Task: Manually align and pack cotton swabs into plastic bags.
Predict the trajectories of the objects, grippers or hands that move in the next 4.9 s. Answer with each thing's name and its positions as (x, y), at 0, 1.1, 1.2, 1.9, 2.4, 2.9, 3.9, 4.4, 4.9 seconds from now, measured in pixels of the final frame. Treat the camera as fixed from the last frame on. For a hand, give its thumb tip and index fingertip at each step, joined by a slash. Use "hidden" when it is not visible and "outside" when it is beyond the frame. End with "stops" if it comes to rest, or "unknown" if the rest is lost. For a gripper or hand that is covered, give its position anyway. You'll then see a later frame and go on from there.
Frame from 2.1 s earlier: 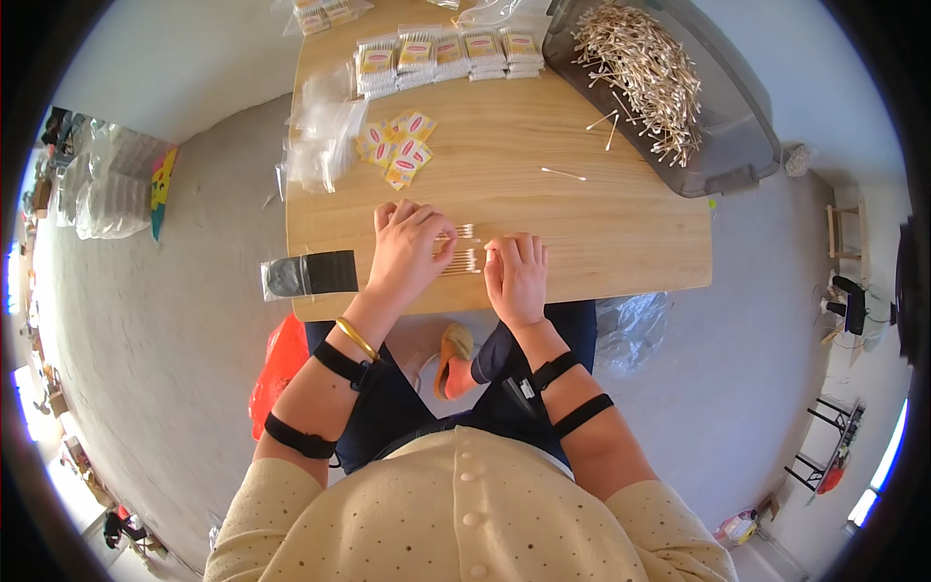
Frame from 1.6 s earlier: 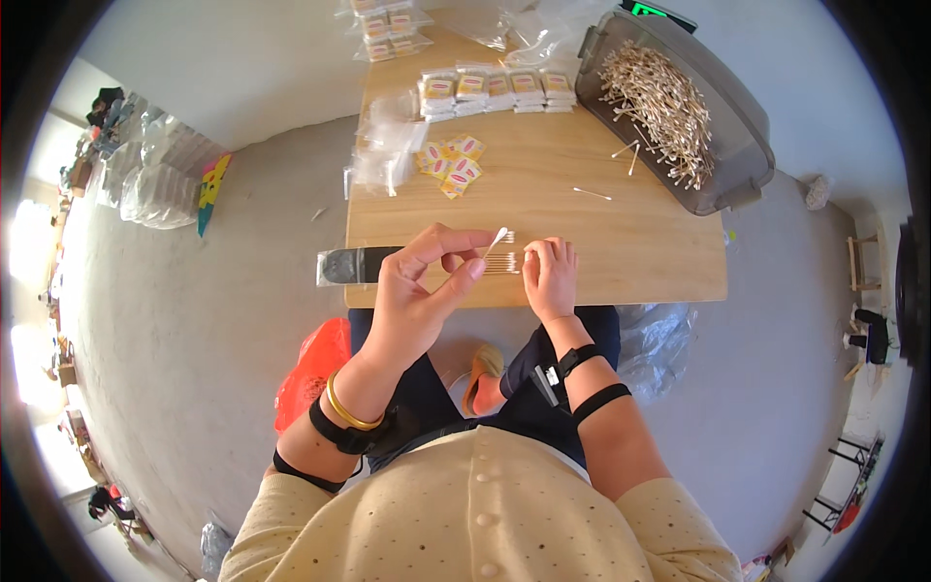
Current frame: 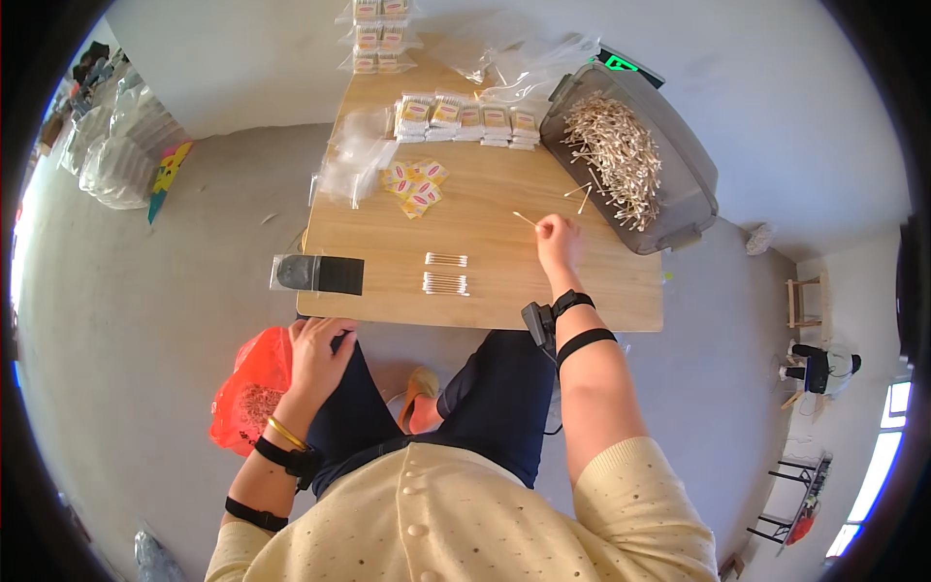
yellow label card: (412, 207) (412, 207) (412, 207) (412, 207) (412, 207) (412, 207) (412, 207) (426, 219) (439, 275)
left hand: (351, 336)/(353, 326) (435, 293)/(416, 243) (436, 296)/(413, 246) (455, 293)/(442, 247) (437, 294)/(422, 246) (451, 307)/(423, 257) (406, 223)/(399, 208) (417, 220)/(411, 213) (435, 271)/(427, 255)
right hand: (535, 230)/(537, 227) (459, 306)/(477, 262) (449, 308)/(473, 261) (442, 300)/(462, 256) (446, 308)/(473, 260) (436, 305)/(458, 260) stops

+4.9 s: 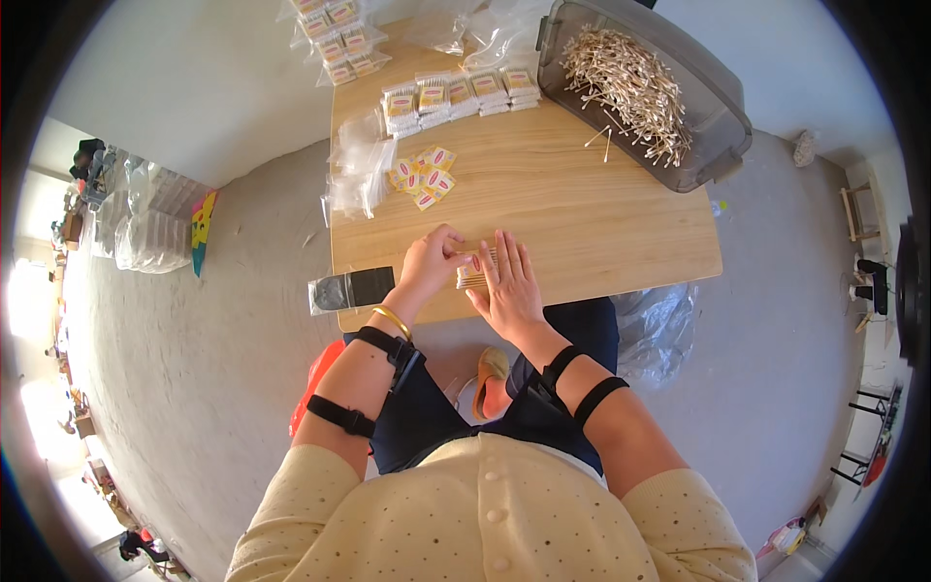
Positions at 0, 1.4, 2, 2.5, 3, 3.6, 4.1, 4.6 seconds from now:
row of cotton swabs: (477, 272) (364, 286) (358, 288) (342, 292) stops
yellow label card: (470, 263) (364, 285) (356, 287) (341, 291) stops
small clear plastic bag: (329, 294) (349, 291) (336, 292) (328, 296) stops
handful of loose cotton swabs: hidden hidden hidden hidden hidden hidden (636, 94) (584, 133)
left hand: (467, 258)/(456, 244) (354, 289)/(349, 293) (347, 284)/(333, 277) (352, 290)/(329, 285) (328, 295)/(309, 297) (480, 283)/(474, 241) stops
right hand: (471, 291)/(484, 243) (382, 298)/(375, 261) (356, 308)/(360, 262) (362, 319)/(369, 264) (425, 283)/(433, 239) (643, 157)/(647, 133) (616, 110)/(636, 81) (595, 151)/(593, 138)

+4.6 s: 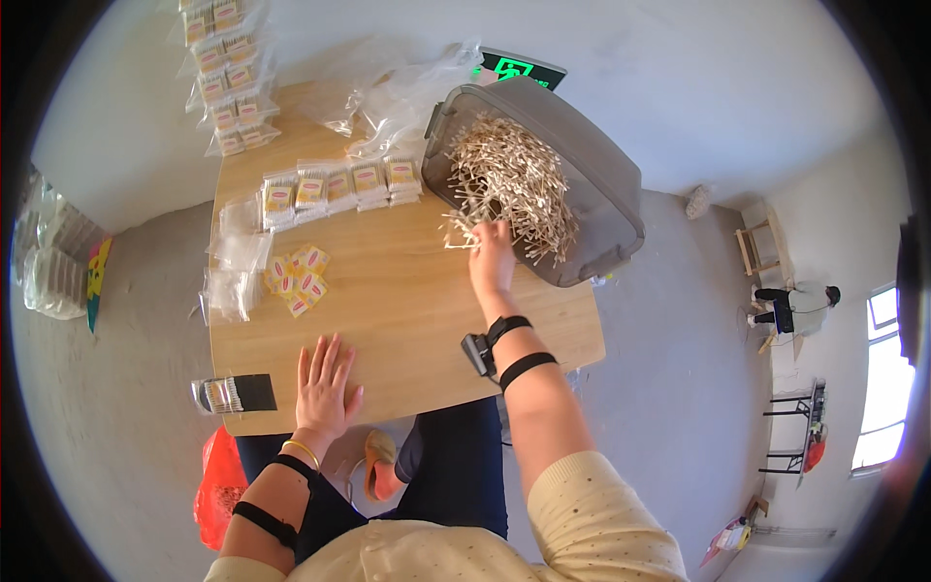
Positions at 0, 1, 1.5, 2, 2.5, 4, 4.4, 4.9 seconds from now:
handful of loose cotton swabs: (468, 228) (423, 274) stops
right hand: (479, 245)/(478, 232) (385, 305)/(393, 296) (419, 323)/(422, 317) (418, 308)/(426, 302) (433, 307)/(440, 305) (397, 342)/(399, 337) (409, 319)/(416, 313) (428, 322)/(438, 309)

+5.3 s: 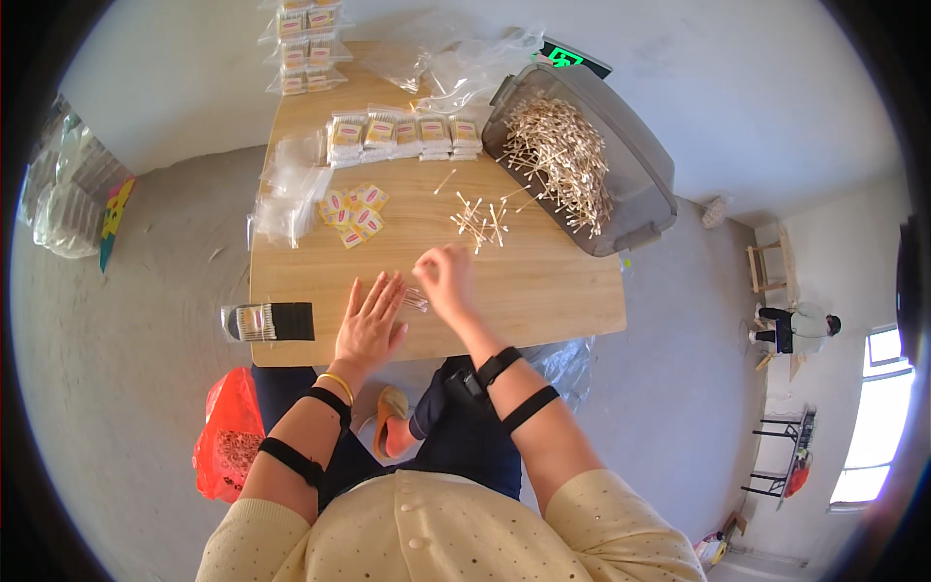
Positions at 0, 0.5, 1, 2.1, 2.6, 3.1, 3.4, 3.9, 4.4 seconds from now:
left hand: (403, 326)/(403, 283) (402, 328)/(402, 286) (400, 328)/(400, 286) (403, 328)/(403, 285) (404, 327)/(406, 283) (404, 329)/(397, 281) (416, 320)/(419, 270) (407, 329)/(406, 280) (405, 332)/(399, 285)
right hand: (422, 265)/(428, 262) (468, 225)/(472, 224) (472, 208)/(472, 208) (463, 227)/(470, 228) (459, 208)/(465, 209) (433, 283)/(436, 275) (465, 318)/(467, 309) (446, 317)/(454, 295) (423, 282)/(419, 259)

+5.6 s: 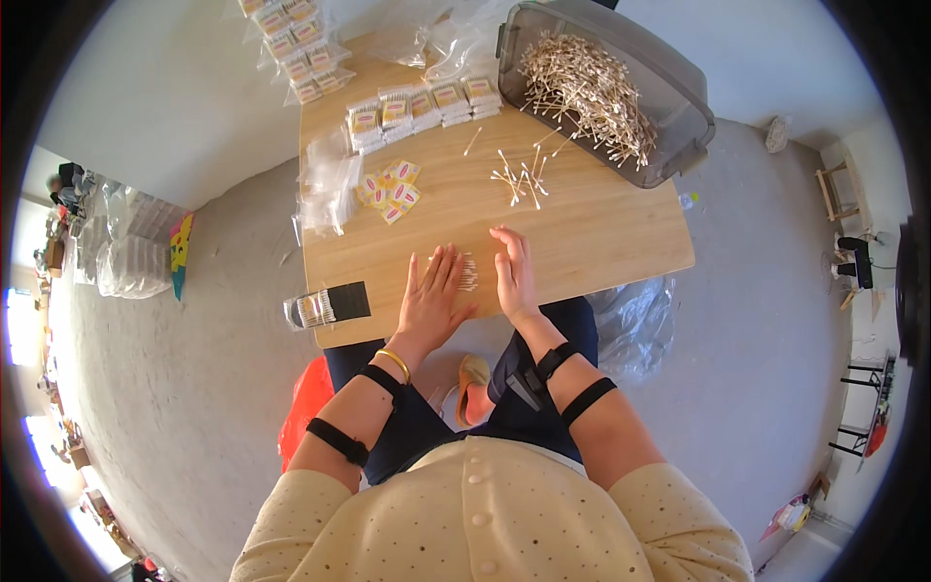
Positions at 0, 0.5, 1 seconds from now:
left hand: (473, 304)/(458, 254) (478, 289)/(458, 241) (453, 291)/(421, 245)
right hand: (501, 255)/(494, 231) (498, 255)/(494, 230) (464, 294)/(481, 242)

